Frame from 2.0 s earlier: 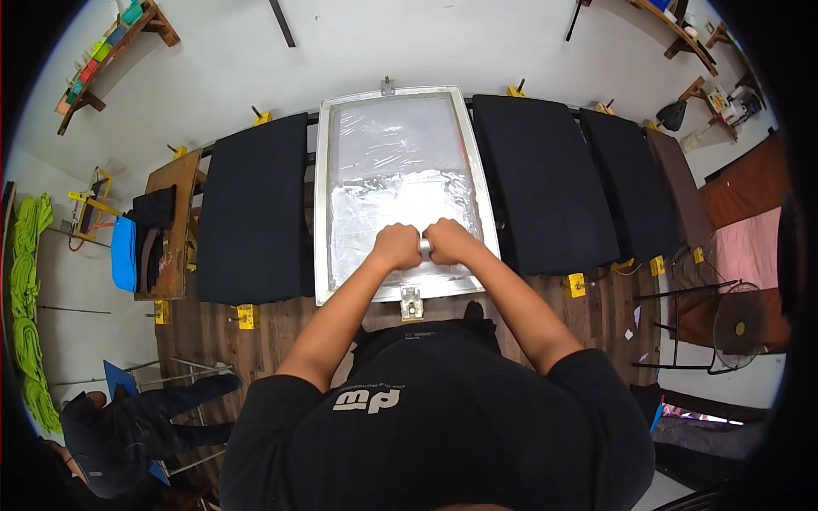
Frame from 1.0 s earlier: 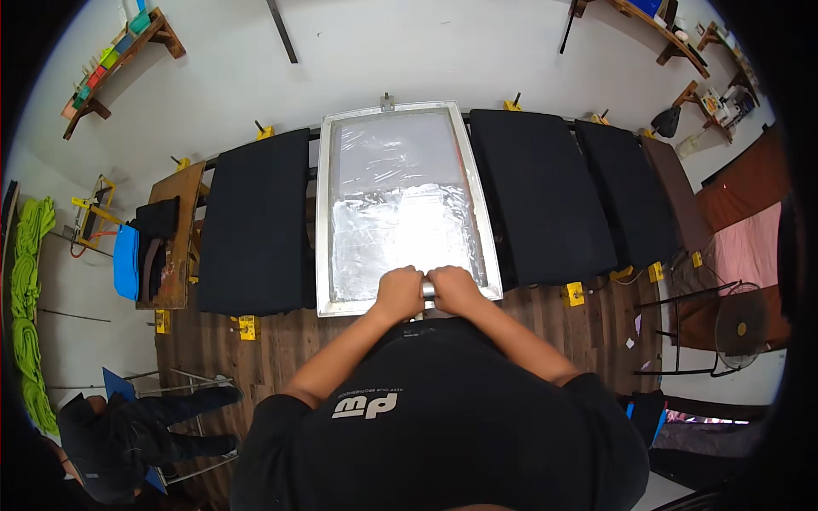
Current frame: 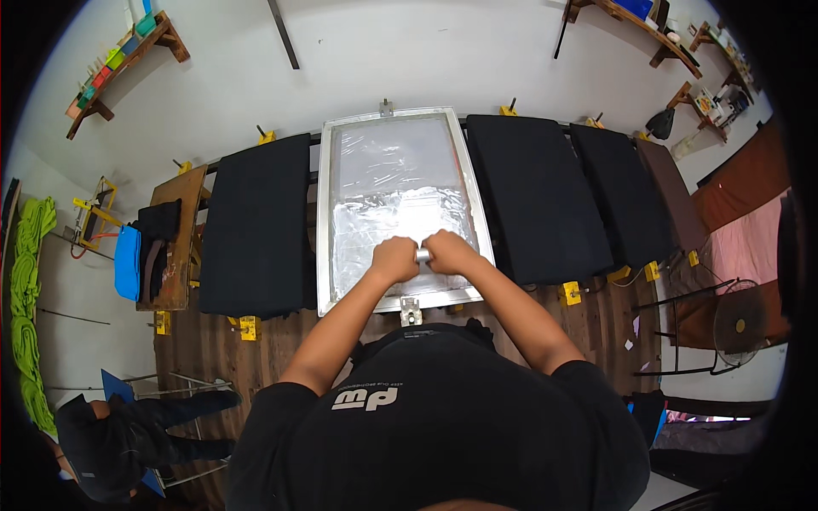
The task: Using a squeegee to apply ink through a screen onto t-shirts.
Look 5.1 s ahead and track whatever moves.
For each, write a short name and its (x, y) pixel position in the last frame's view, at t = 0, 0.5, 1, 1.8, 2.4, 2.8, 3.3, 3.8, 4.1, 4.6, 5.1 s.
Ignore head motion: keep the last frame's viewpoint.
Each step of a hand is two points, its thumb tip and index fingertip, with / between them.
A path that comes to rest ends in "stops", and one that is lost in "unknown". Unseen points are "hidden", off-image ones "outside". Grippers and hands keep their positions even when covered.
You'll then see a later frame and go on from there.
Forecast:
metal-handled squeegee: (422, 255) (425, 267) (423, 275) (424, 302) (425, 299) (424, 294) (425, 294) (425, 300) (426, 300) (422, 303) (424, 261)
left hand: (411, 263)/(410, 257) (411, 275)/(409, 272) (409, 283)/(408, 281) (365, 273)/(353, 265) (294, 284)/(315, 272) unknown
right hand: (436, 261)/(433, 258) (438, 272)/(433, 268) (437, 279)/(435, 276) (450, 298)/(454, 268) (510, 261)/(492, 255) (520, 257)/(497, 252) unknown

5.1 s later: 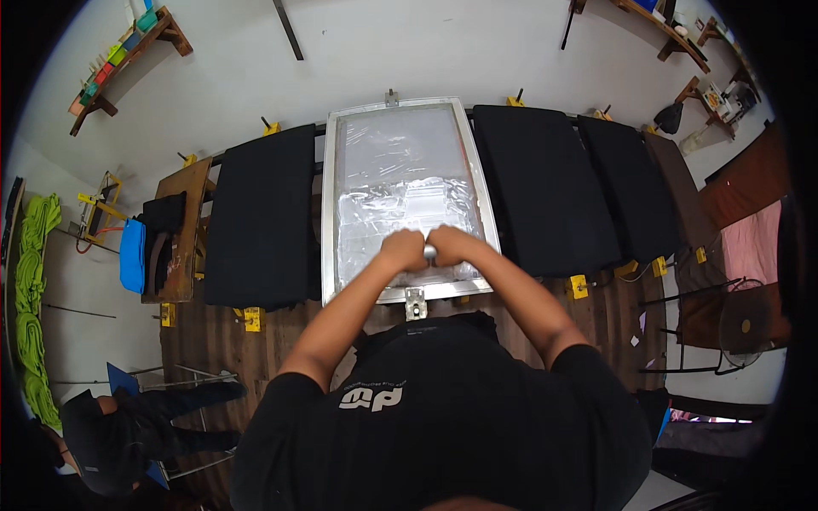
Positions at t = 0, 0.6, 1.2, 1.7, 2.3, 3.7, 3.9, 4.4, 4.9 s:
metal-handled squeegee: (429, 252) (429, 248) (430, 245) (431, 270) (428, 273) (426, 269) (432, 279) (428, 260) (429, 234)
left hand: (420, 264)/(415, 253) (423, 255)/(418, 249) (419, 255)/(415, 247) (422, 276)/(416, 270) (420, 275)/(419, 267) (419, 269)/(419, 260) (422, 284)/(419, 282) (419, 268)/(414, 264) (423, 244)/(415, 238)
right hand: (436, 262)/(431, 250) (440, 254)/(434, 246) (442, 253)/(431, 243) (443, 275)/(437, 268) (438, 273)/(432, 267) (437, 266)/(429, 255) (446, 285)/(441, 278) (443, 267)/(438, 261) (438, 248)/(435, 241)

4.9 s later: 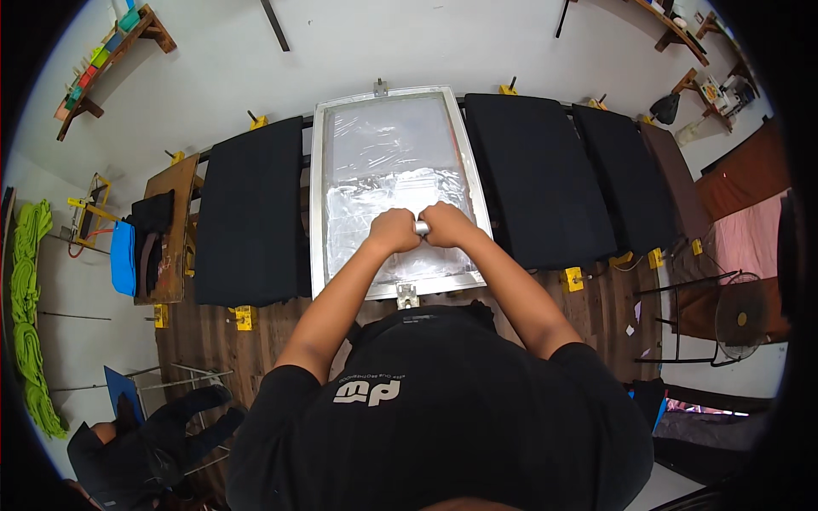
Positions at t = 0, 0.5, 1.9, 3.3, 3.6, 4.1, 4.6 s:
metal-handled squeegee: (422, 227) (423, 243) (419, 226) (423, 228) (422, 239) (420, 232) (425, 251)
left hand: (416, 239)/(408, 232) (411, 252)/(410, 247) (410, 234)/(407, 229) (411, 242)/(408, 238) (409, 248)/(410, 240) (413, 242)/(411, 237) (411, 260)/(411, 257)
right hand: (431, 242)/(429, 234) (434, 251)/(430, 245) (431, 232)/(425, 225) (433, 241)/(428, 235) (433, 247)/(430, 241) (434, 239)/(430, 232) (437, 257)/(432, 252)

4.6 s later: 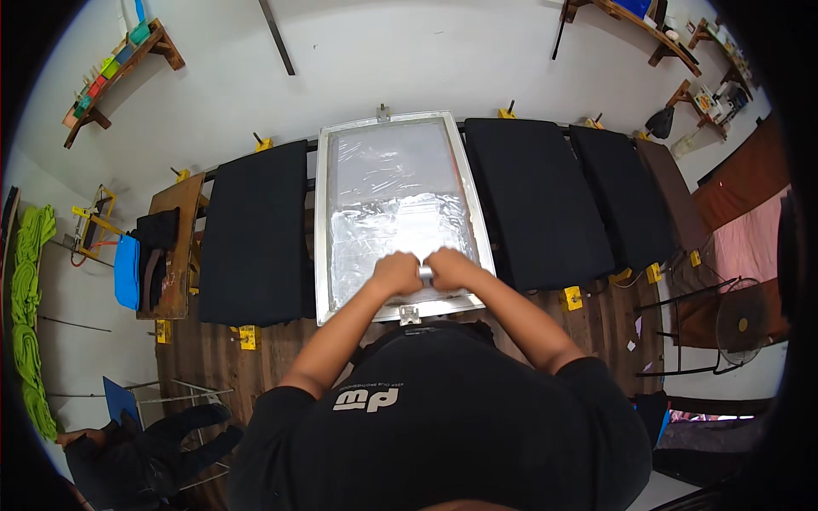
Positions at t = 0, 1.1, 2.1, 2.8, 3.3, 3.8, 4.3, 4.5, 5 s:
metal-handled squeegee: (426, 272) (427, 295) (425, 295) (420, 306) (427, 308) (429, 313) (431, 310) (433, 310) (432, 303)
left hand: (412, 281)/(412, 279) (419, 295)/(417, 287) (413, 302)/(411, 298) (425, 323)/(416, 290) (321, 280)/(307, 275) (314, 285)/(321, 292) (319, 285)/(329, 298) (319, 283)/(325, 302) (305, 275)/(314, 294)
right hand: (438, 278)/(433, 274) (438, 296)/(433, 286) (439, 301)/(434, 294) (433, 324)/(426, 297) (437, 327)/(431, 296) (495, 271)/(495, 274) (496, 270)/(493, 284) (498, 270)/(496, 285) (503, 257)/(499, 271)

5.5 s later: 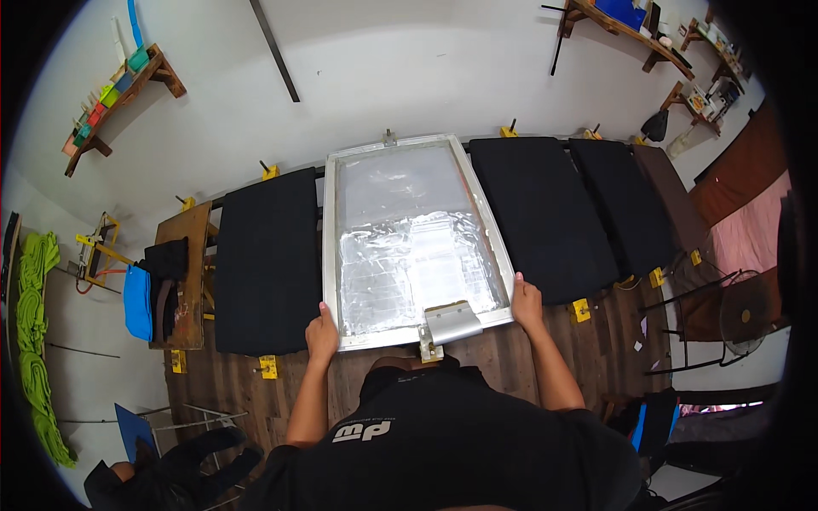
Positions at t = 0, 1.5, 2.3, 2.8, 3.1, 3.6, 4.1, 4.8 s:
metal-handled squeegee: (452, 322) (277, 349) (283, 345) (288, 344) (290, 341) (298, 342) (300, 345) (294, 349)
aluminum screen printing frame: (410, 230) (246, 260) (252, 257) (256, 256) (258, 255) (266, 260) stops
left hand: (322, 302)/(330, 324) (193, 317)/(206, 337) (198, 314)/(212, 333) (200, 315)/(215, 333) (203, 314)/(217, 332) (212, 317)/(225, 332) (216, 320)/(230, 335) (221, 324)/(225, 337)
right hand: (519, 273)/(516, 291) (333, 310)/(344, 325) (339, 307)/(351, 323) (345, 305)/(356, 322) (346, 303)/(356, 320) (349, 305)/(359, 319) (349, 308)/(360, 321) (344, 314)/(353, 315)

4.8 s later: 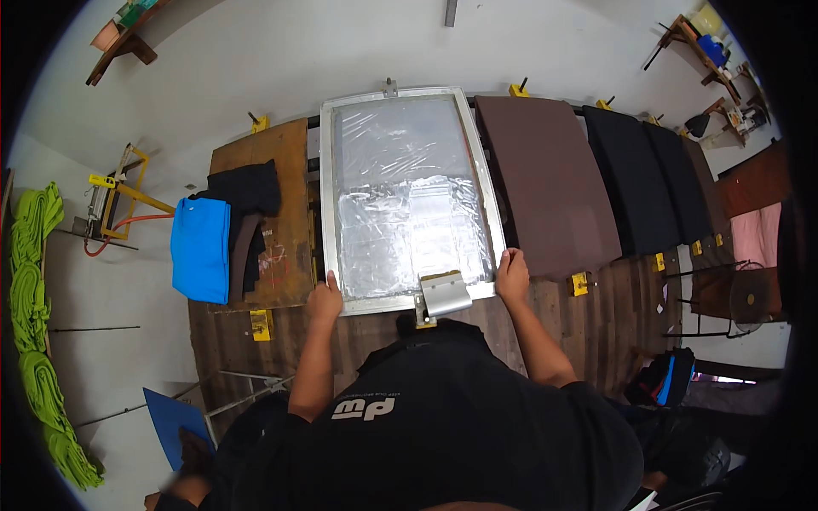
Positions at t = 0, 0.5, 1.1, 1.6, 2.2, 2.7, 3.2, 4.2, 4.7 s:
metal-handled squeegee: (445, 294) (442, 300) (436, 239) (438, 272) (441, 256) (439, 263) (440, 271) (435, 247) (436, 242)
left hand: (333, 272)/(328, 290) (446, 321)/(438, 292) (430, 252)/(425, 238) (434, 279)/(427, 271) (435, 264)/(430, 256) (432, 271)/(427, 266) (434, 282)/(428, 277) (427, 255)/(426, 247) (429, 251)/(426, 246)
right hand: (508, 251)/(509, 253) (453, 313)/(444, 285) (444, 249)/(440, 240) (445, 280)/(443, 271) (452, 263)/(448, 255) (449, 269)/(445, 262) (450, 280)/(450, 274) (445, 254)/(442, 247) (444, 249)/(444, 243)

